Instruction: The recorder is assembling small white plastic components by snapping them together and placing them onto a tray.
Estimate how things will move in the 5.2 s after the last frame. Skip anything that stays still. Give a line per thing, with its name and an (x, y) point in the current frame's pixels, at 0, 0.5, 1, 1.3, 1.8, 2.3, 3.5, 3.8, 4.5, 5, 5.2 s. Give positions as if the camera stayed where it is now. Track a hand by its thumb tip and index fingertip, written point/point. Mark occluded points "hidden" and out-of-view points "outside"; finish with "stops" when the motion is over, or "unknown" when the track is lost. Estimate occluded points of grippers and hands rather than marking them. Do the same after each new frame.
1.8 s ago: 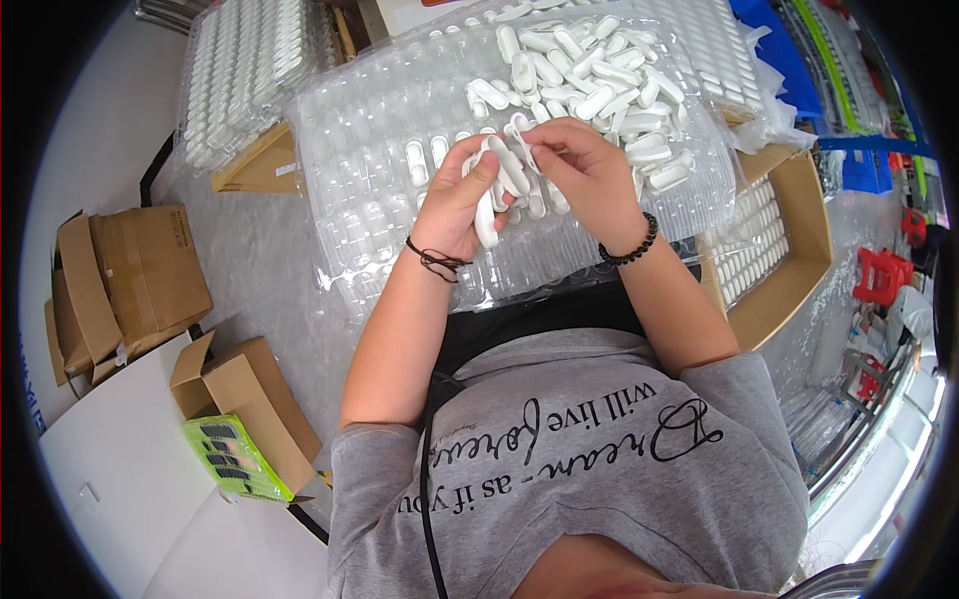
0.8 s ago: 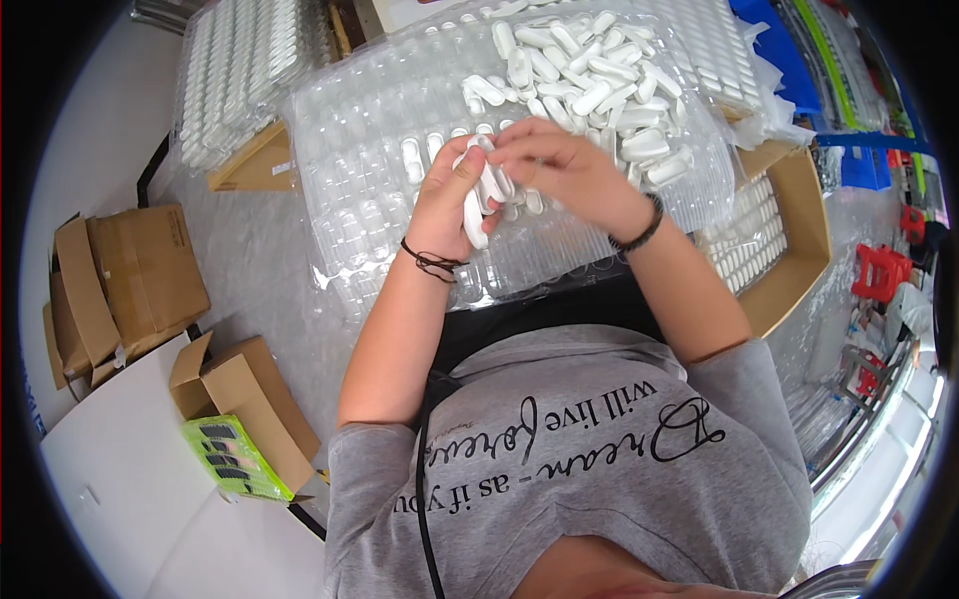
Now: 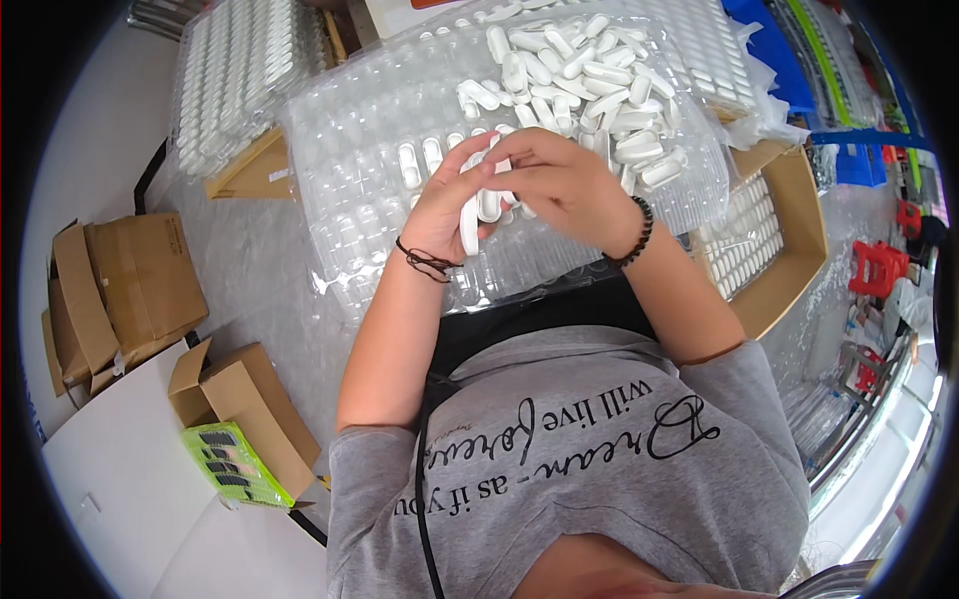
white oval plastic shell: hidden (554, 102) (567, 120) (515, 145) (536, 155) (521, 157) (501, 177) (497, 185) hidden hidden hidden
right hand: (520, 191)/(496, 190) (559, 118)/(559, 97) (554, 126)/(553, 118) (538, 160)/(523, 139) (535, 170)/(523, 143) (548, 163)/(524, 151) (516, 191)/(524, 183) (512, 197)/(508, 187) (521, 146)/(514, 132) (513, 156)/(511, 141) (548, 110)/(547, 92)

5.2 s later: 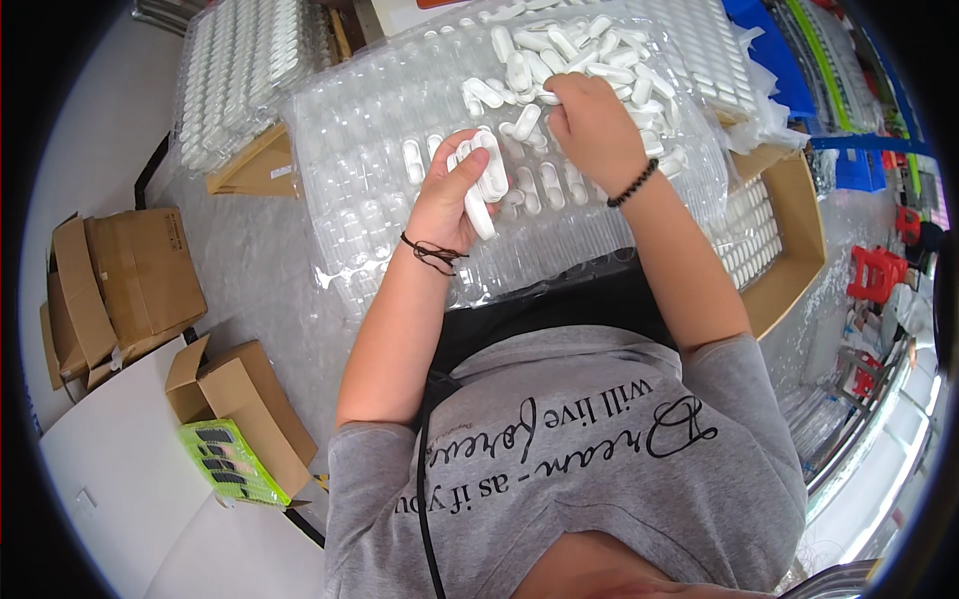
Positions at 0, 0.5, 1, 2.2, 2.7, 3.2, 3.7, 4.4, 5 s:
bunch of white plastic shells: (481, 177) (425, 129) (404, 9) (397, 20) stops
bunch of white plastic shells: hidden hidden hidden (541, 109) (528, 145) (525, 155) (536, 150) (536, 154) (493, 150)
white oval plastic shell: hidden hidden hidden (582, 110) (576, 153) (564, 165) (567, 167) (566, 184) (566, 100)
left hand: (478, 150)/(477, 135) (410, 82)/(425, 92) outside/(389, 1) (532, 118)/(539, 104) (527, 143)/(529, 112) (521, 153)/(529, 124) (533, 154)/(541, 141) (530, 153)/(538, 140) (519, 140)/(514, 136)
right hand: (552, 112)/(551, 94) (571, 113)/(566, 97) (567, 114)/(563, 98) (550, 133)/(541, 118) (554, 145)/(544, 124) (540, 161)/(547, 152) (554, 160)/(565, 153) (556, 162)/(559, 170) (571, 106)/(574, 100)

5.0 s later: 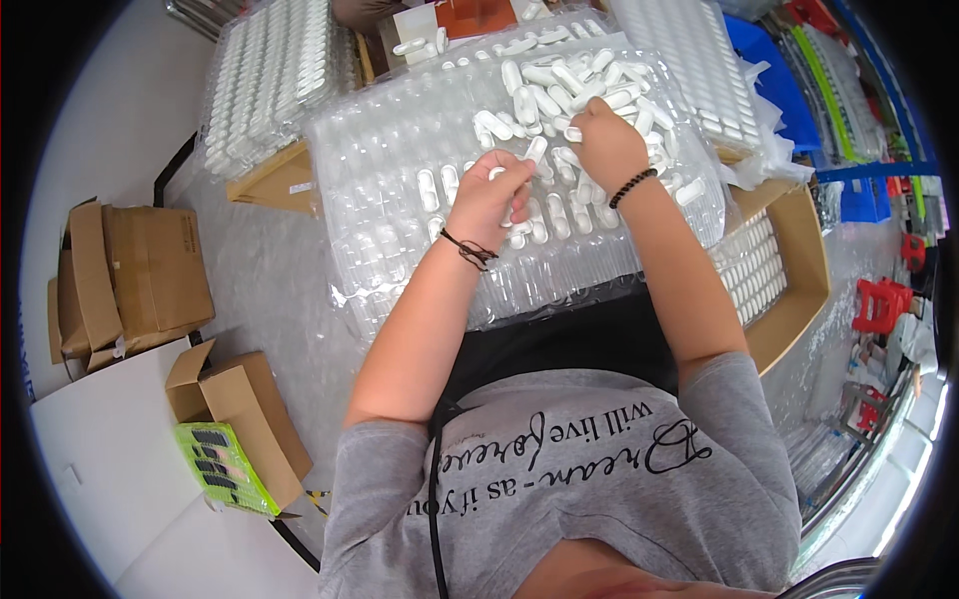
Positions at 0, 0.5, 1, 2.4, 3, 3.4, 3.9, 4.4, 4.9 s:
bunch of white plastic shells: (502, 178) (519, 180) (527, 190) (534, 188) (531, 189) (527, 191) (482, 175) (492, 164) (492, 164)
white oval plastic shell: (574, 133) (570, 166) (575, 171) (563, 171) (549, 176) (539, 181) hidden hidden hidden
thin white plastic insert: hidden hidden hidden hidden hidden hidden (531, 117) (532, 148) (532, 149)
left hand: (527, 169)/(522, 165) (520, 154)/(539, 152) (541, 168)/(552, 169) (542, 173)/(546, 161) (539, 169)/(544, 162) (535, 172)/(537, 161) (484, 138)/(484, 127) (493, 137)/(499, 131) (488, 139)/(496, 132)
right hand: (579, 139)/(581, 133) (567, 189)/(560, 171) (580, 179)/(563, 159) (569, 191)/(567, 184) (560, 187)/(557, 171) (546, 199)/(543, 185) (525, 115)/(532, 103) (533, 145)/(538, 137) (541, 157)/(542, 149)

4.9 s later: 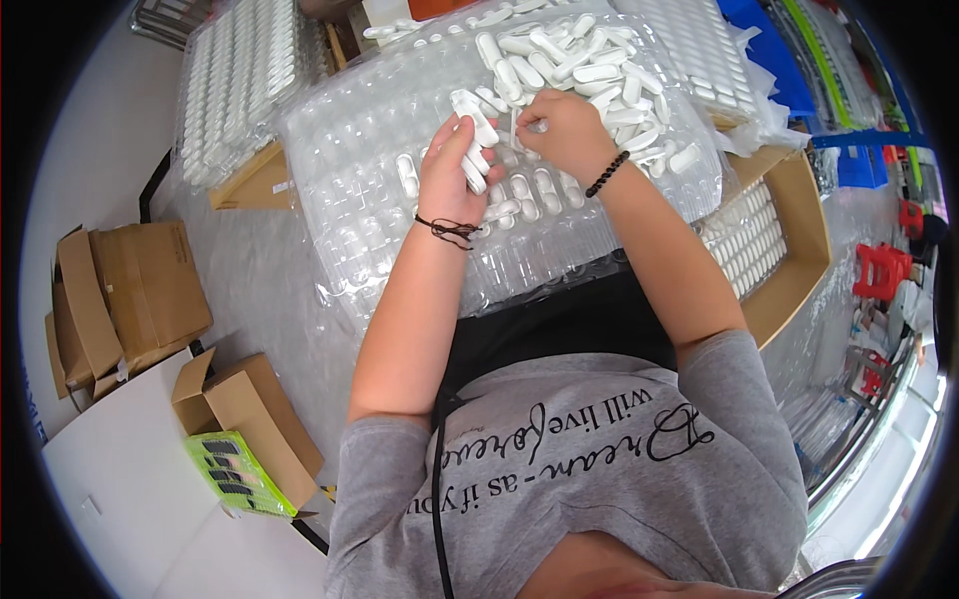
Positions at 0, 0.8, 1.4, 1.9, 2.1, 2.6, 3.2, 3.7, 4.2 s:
bunch of white plastic shells: (475, 147) (490, 151) (474, 158) (476, 157) (480, 162) (465, 143) (477, 150) (489, 158) (490, 161)
white oval plastic shell: hidden (506, 75) (505, 75) (536, 87) (490, 134) (463, 116) (481, 113) (493, 125) (496, 132)
thin white plastic insert: hidden hidden hidden hidden hidden (515, 142) (500, 111) (504, 119) hidden
left hand: (469, 121)/(477, 113) (495, 129)/(497, 112) (474, 125)/(465, 116) (474, 119)/(472, 111) (467, 117)/(496, 124) (466, 120)/(463, 108) (485, 123)/(479, 113) (495, 126)/(502, 116) (506, 136)/(505, 130)
right hand: (528, 135)/(528, 127) (517, 142)/(507, 128) (512, 90)/(509, 72) (529, 88)/(523, 81) (519, 135)/(499, 129) (517, 150)/(513, 133) (512, 118)/(501, 106) (523, 127)/(513, 108) (520, 143)/(511, 134)

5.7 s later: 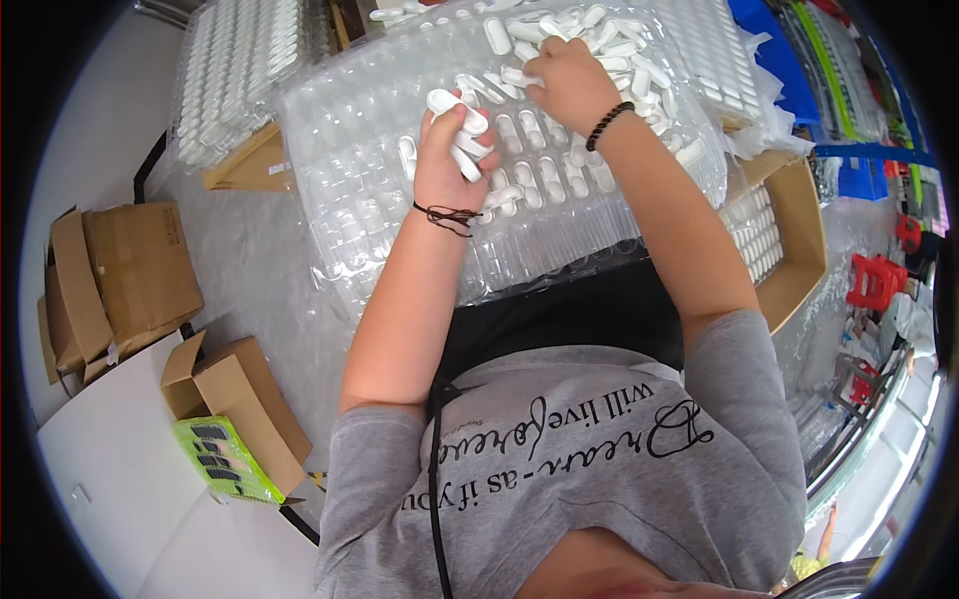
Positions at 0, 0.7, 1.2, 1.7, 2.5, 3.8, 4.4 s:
bunch of white plastic shells: (463, 133) (485, 141) (463, 124) (494, 130) (492, 131) (505, 148) (506, 149)
white oval plastic shell: (521, 76) (496, 107) (460, 97) (501, 108) (498, 106) (520, 129) hidden
thin white plastic insert: hidden hidden (494, 68) (516, 99) (518, 128) (528, 127) hidden
left hand: (461, 109)/(460, 101) (484, 109)/(494, 105) (444, 95)/(456, 100) (486, 107)/(477, 95) (474, 104)/(489, 98) (510, 126)/(510, 110) (519, 131)/(517, 110)
right hand: (539, 79)/(530, 69) (529, 109)/(506, 107) (504, 83)/(500, 62) (526, 107)/(511, 96) (531, 135)/(525, 130) (536, 143)/(530, 128) (529, 154)/(522, 144)

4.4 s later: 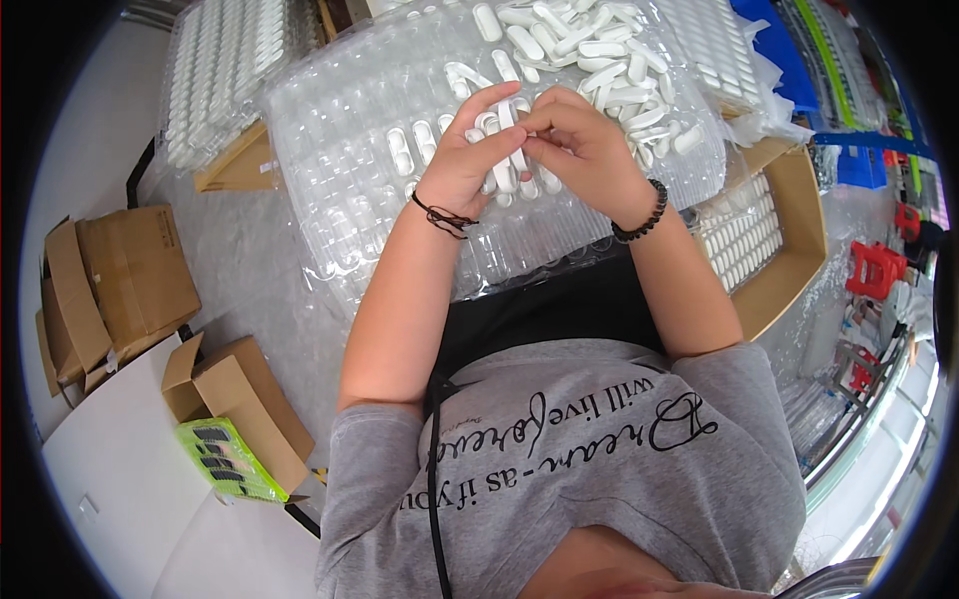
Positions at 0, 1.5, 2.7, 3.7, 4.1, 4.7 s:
bunch of white plastic shells: (502, 147) outside (416, 5) stops
white oval plastic shell: hidden hidden hidden (452, 114) (463, 108) (492, 122)
thin white plastic insert: (470, 75) (470, 75) (470, 75) (502, 141) (504, 142) (500, 116)
left hand: (515, 125)/(513, 103) outside (492, 89)/(481, 65) (447, 92)/(436, 87) (459, 105)/(456, 91) (490, 124)/(488, 103)
right hand: (526, 148)/(519, 138) (529, 74)/(522, 50) (577, 124)/(555, 112) (522, 157)/(505, 148) (521, 149)/(508, 140) (511, 131)/(507, 122)

